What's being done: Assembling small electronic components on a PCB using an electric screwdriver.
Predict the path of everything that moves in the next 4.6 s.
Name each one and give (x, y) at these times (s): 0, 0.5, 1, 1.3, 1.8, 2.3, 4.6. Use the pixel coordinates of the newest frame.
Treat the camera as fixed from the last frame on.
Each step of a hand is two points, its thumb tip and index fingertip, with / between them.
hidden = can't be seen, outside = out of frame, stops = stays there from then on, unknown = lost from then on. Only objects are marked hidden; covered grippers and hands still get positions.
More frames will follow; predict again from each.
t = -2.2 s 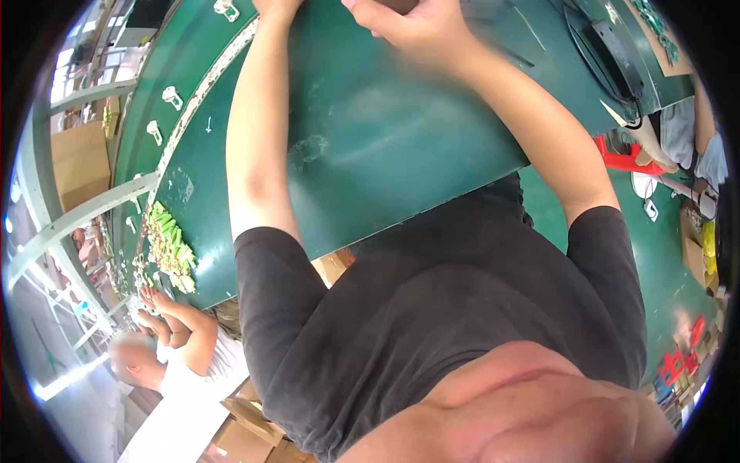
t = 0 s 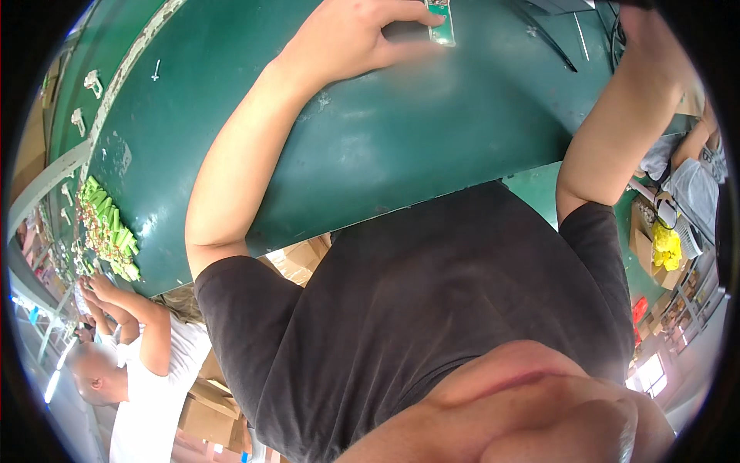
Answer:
clear housing with green PCB: (439, 21) (439, 32) (438, 35) (448, 34) outside outside outside
left hand: (435, 46)/(431, 20) (435, 46)/(435, 21) (437, 46)/(433, 20) (439, 44)/(435, 18) outside unknown

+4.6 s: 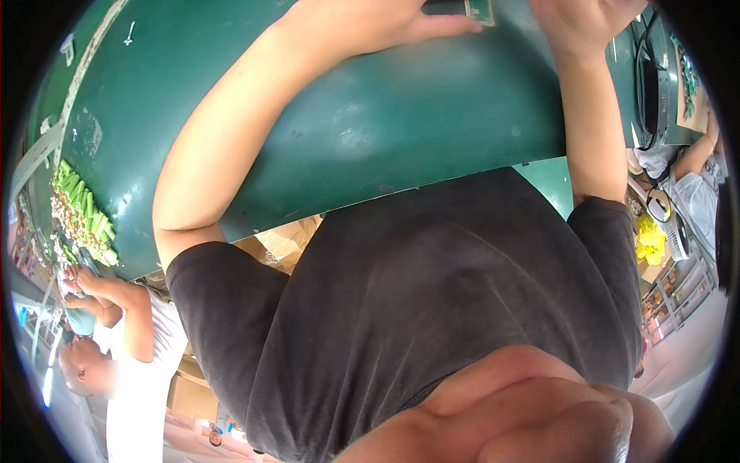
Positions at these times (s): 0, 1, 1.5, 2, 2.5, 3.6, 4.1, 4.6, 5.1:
clear housing with green PCB: (480, 10) outside hidden hidden hidden hidden hidden hidden hidden
clear housing with green PCB: hidden hidden hidden hidden outside (487, 4) outside hidden hidden

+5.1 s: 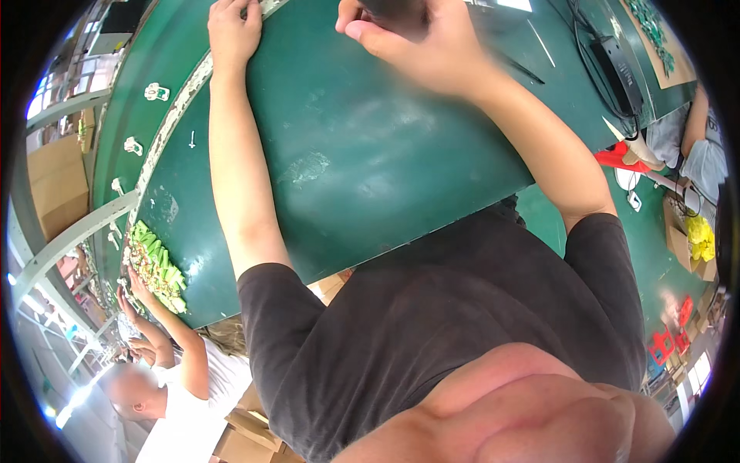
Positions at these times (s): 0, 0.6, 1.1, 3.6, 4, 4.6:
black electric screwdriver: (395, 13) (419, 17) (416, 24) hidden hidden hidden
clear housing with green PCB: hidden hidden hidden (362, 126) (358, 134) (347, 137)
left hand: (254, 0)/outside (248, 1)/outside (241, 4)/outside (410, 108)/(407, 84) (409, 106)/(408, 81) (414, 107)/(416, 76)
right hand: (358, 31)/outside (378, 28)/outside (374, 28)/outside unknown

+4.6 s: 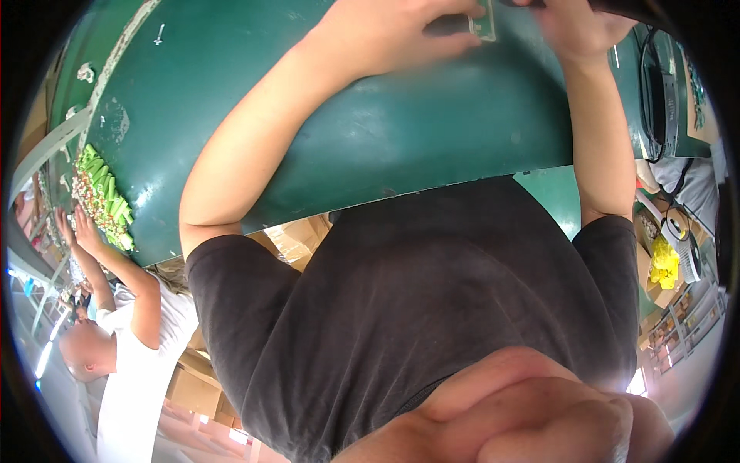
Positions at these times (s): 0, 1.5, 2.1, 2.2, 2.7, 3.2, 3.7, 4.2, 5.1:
clear housing with green PCB: hidden hidden hidden outside outside (486, 8) (489, 13) (490, 13) hidden

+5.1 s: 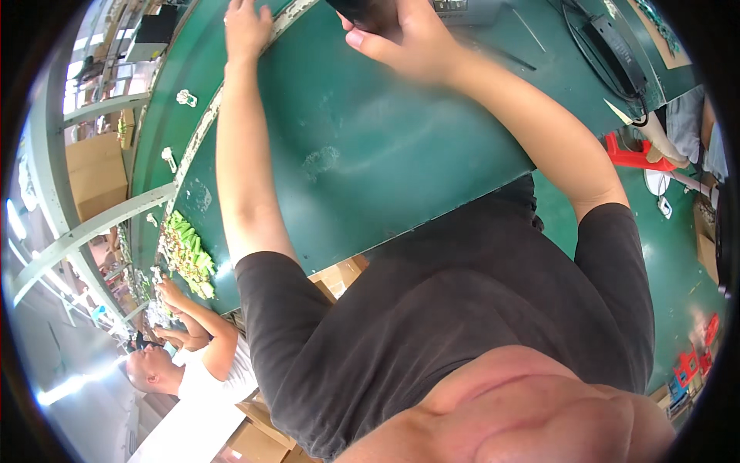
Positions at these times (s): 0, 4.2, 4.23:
left hand: (274, 2)/outside (413, 97)/(406, 74) (413, 98)/(405, 73)
right hand: (356, 39)/outside (371, 15)/outside (372, 12)/outside

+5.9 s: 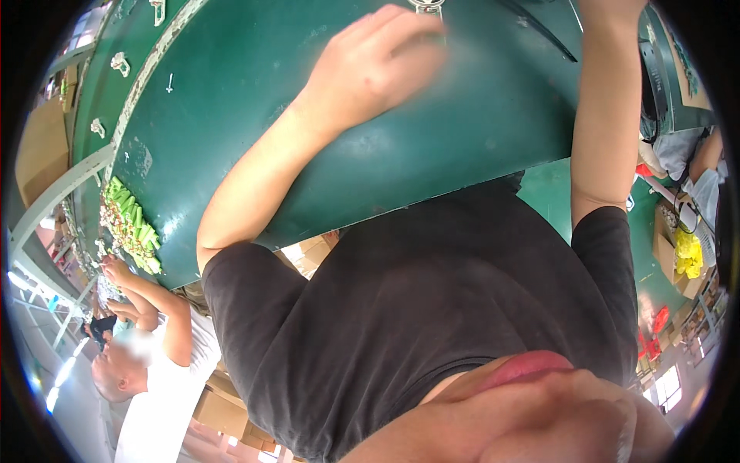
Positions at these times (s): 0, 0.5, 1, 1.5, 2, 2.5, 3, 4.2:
clear housing with green PCB: (429, 14) (446, 37) (446, 39) (444, 40) (435, 23) outside hidden hidden
left hand: (426, 56)/(442, 47) (432, 58)/(433, 32) (437, 55)/(436, 27) (436, 54)/(438, 27) (437, 51)/(438, 22) outside outside outside

